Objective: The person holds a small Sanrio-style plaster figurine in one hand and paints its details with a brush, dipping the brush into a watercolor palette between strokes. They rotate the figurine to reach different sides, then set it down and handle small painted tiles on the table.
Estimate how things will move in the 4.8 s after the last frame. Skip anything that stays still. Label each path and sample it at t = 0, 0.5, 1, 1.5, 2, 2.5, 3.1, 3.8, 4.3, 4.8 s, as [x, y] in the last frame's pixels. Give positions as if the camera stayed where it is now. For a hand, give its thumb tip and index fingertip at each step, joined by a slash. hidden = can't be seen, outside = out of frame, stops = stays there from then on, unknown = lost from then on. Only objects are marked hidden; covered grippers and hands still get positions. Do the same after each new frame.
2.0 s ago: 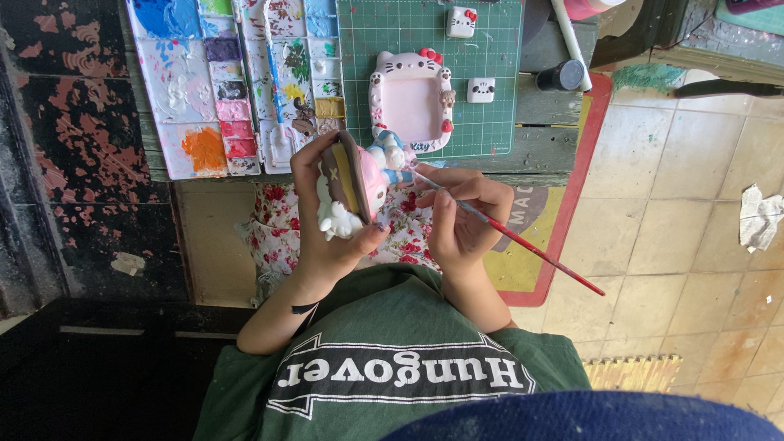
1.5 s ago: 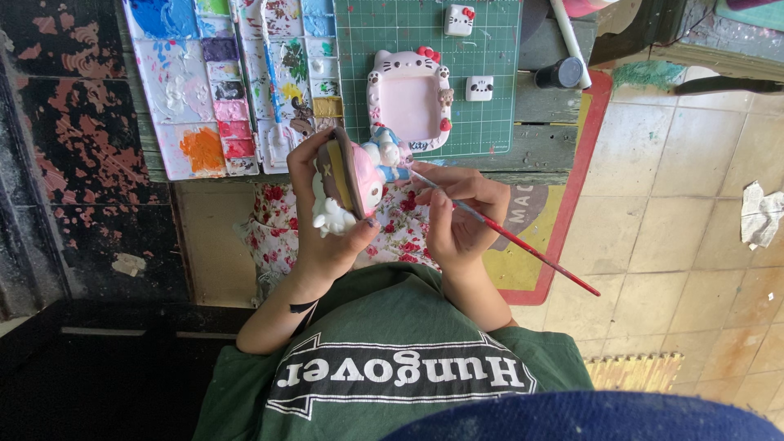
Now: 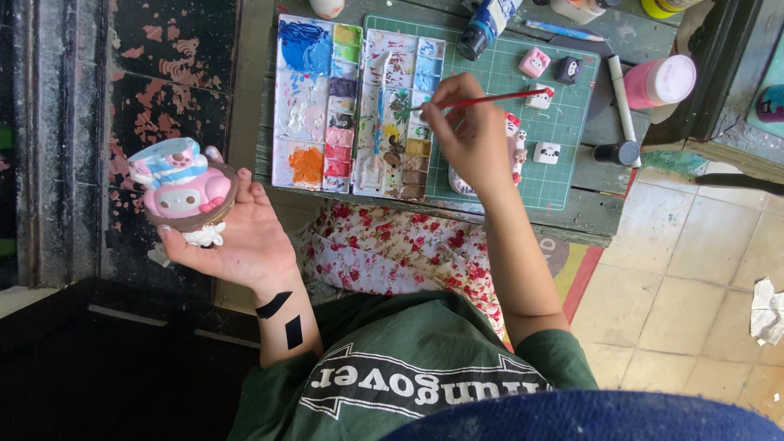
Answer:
pink and blue plaster figurine: [184, 192] [161, 198] [162, 201] [212, 189] [228, 190] [351, 200] [429, 225] [431, 233] stops
red-handled paintbrush: [480, 100] [527, 21] outside [398, 94] [396, 107] [524, 199] [561, 259] [552, 273] [551, 277] [556, 269]
left hand: [159, 233]/[175, 166] [131, 238]/[143, 174] [135, 243]/[142, 183] [186, 230]/[189, 169] [204, 229]/[210, 171] [340, 236]/[347, 179] [418, 259]/[420, 197] [428, 272]/[414, 198] stops

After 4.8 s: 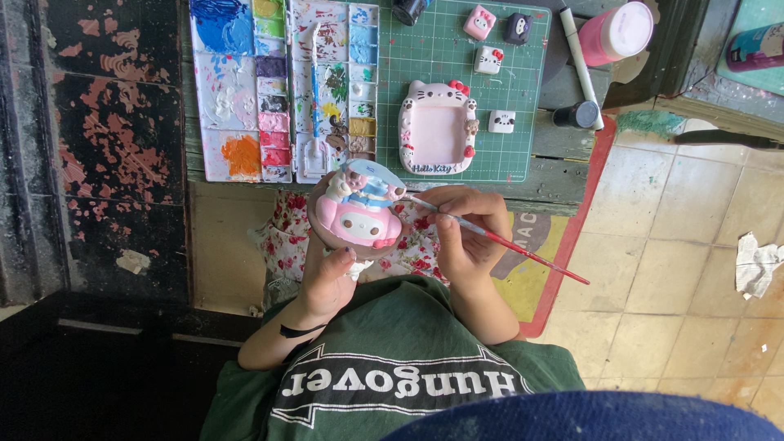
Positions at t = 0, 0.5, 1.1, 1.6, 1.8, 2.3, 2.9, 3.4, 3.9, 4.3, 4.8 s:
pink and blue plaster figurine: [356, 212] [356, 210] [356, 208] [356, 209] [355, 209] [357, 211] [358, 211] [356, 210] [356, 210] [360, 197] [359, 194]
red-handled paintbrush: [495, 239] [497, 238] [503, 226] [501, 229] [501, 231] [498, 230] [497, 240] [491, 233] [512, 235] [506, 234] [473, 234]
left hand: [351, 254]/[342, 177] [348, 250]/[350, 183] [341, 243]/[355, 181] [338, 245]/[359, 188] [338, 245]/[356, 183] [338, 248]/[358, 189] [340, 246]/[361, 188] [325, 240]/[355, 202] [319, 236]/[352, 192] [369, 239]/[334, 167] [340, 215]/[357, 172]
right hand: [442, 211]/[454, 208] [444, 216]/[457, 210] [450, 204]/[462, 201] [444, 210]/[456, 204] [446, 210]/[459, 205] [443, 208]/[457, 204] [442, 217]/[454, 211] [441, 216]/[451, 211] [464, 204]/[481, 200] [465, 207]/[483, 201] [427, 203]/[447, 203]

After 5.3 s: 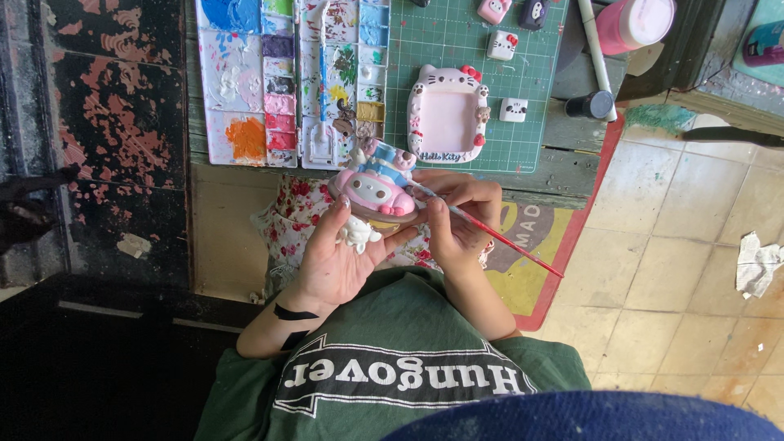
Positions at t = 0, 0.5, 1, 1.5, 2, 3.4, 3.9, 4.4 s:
pink and blue plaster figurine: [374, 190] [376, 190] [376, 189] [378, 189] [335, 141] [368, 160] [363, 162] [371, 165]
red-handled paintbrush: [485, 228] [485, 229] [487, 229] [528, 206] [540, 205] [513, 201] stops
left hand: [339, 201]/[391, 183] [349, 206]/[387, 182] [348, 204]/[389, 182] [370, 215]/[377, 161] [345, 171]/[317, 99] [321, 145]/[391, 154] [322, 160]/[376, 153] [343, 182]/[353, 126]
right hand: [435, 194]/[455, 196] [436, 192]/[455, 194] [441, 190]/[458, 192] [498, 166]/[508, 169] [511, 167]/[521, 169] [481, 172]/[488, 168] [487, 173]/[487, 173] [483, 169]/[486, 166]

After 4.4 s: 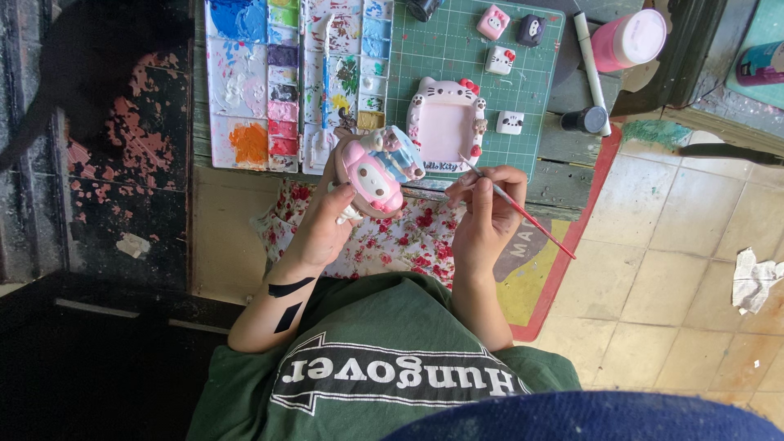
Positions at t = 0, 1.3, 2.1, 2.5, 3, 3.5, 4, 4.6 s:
pink and blue plaster figurine: [376, 172] [360, 153] [384, 131] [392, 126] [391, 129] [387, 131] [369, 129] [363, 115]
red-handled paintbrush: [518, 208] [465, 206] [457, 216] [452, 213] [449, 214] [449, 216] [453, 213] [505, 212]
left hand: [349, 187]/[359, 133] [370, 196]/[335, 114] [383, 139]/[379, 69] [378, 155]/[391, 68] [378, 155]/[392, 70] [379, 165]/[391, 76] [367, 154]/[374, 76] [358, 140]/[365, 64]
right hand: [485, 179]/[488, 175] [452, 166]/[439, 152] [434, 177]/[438, 171] [434, 175]/[433, 171] [430, 178]/[427, 173] [429, 179]/[426, 174] [432, 174]/[425, 168] [522, 175]/[503, 176]

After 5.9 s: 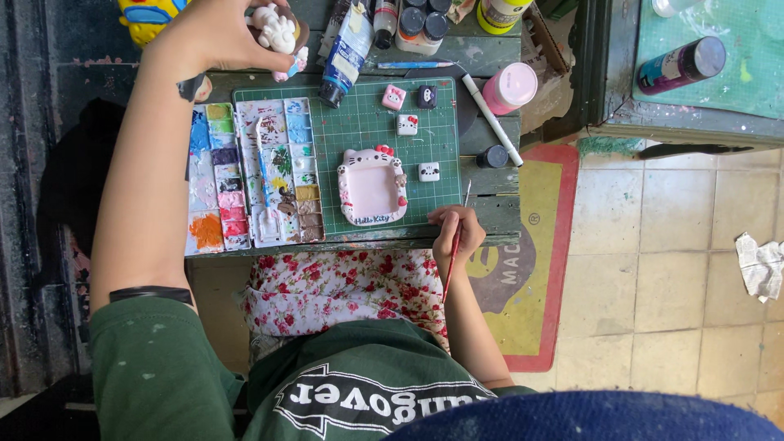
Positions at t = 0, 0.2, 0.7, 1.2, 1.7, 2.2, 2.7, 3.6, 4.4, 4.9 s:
pink and blue plaster figurine: [279, 39] [282, 32] [272, 37] [269, 27] [269, 27] [269, 27] [269, 27] [269, 27] hidden hidden
red-handled paintbrush: [456, 241] [457, 244] [460, 256] [464, 245] [484, 219] [416, 247] [367, 251] [486, 217] [431, 237] [440, 233]
left hand: [302, 76]/[296, 3] [302, 74]/[296, 8] [278, 84]/[264, 37] [237, 68]/[219, 34] [176, 199]/[152, 165] [326, 213]/[302, 169] [355, 222]/[358, 204] [271, 219]/[295, 204] [250, 219]/[251, 213] [318, 226]/[318, 217]
right hand: [455, 201]/[443, 207] [455, 206]/[446, 213] [459, 219]/[451, 225] [465, 209]/[455, 212] [508, 215]/[494, 195] [409, 215]/[395, 214] [332, 258]/[361, 230] [493, 234]/[472, 208] [421, 226]/[422, 221] [424, 220]/[425, 216]

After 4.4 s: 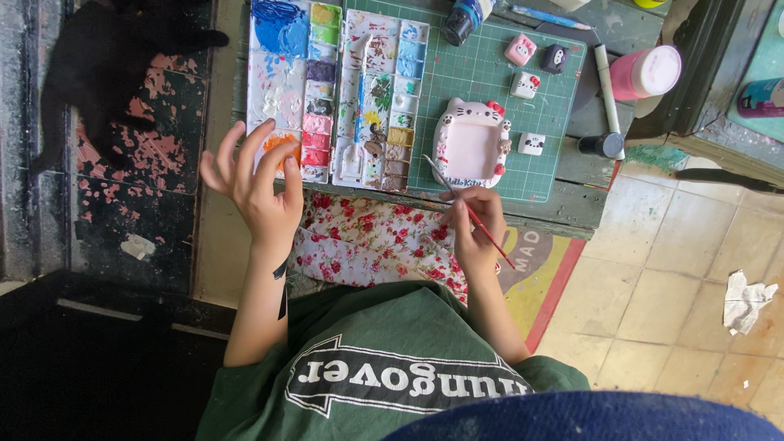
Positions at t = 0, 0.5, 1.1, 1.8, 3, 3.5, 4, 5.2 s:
red-handled paintbrush: [470, 213] [483, 211] [509, 225] [508, 230] [534, 235] [522, 240] [395, 182] [417, 178]
left hand: [291, 154]/[292, 146] [358, 177]/[358, 166] [396, 200]/[382, 165] [374, 193]/[371, 183] [374, 181]/[371, 172] [376, 183]/[370, 176] [366, 203]/[360, 195] [374, 191]/[378, 181]
right hand: [462, 200]/[465, 195] [469, 195]/[471, 191] [504, 215]/[504, 210] [504, 220]/[501, 217] [539, 231]/[534, 226] [522, 236]/[517, 226] [391, 191]/[387, 178] [398, 176]/[404, 169]

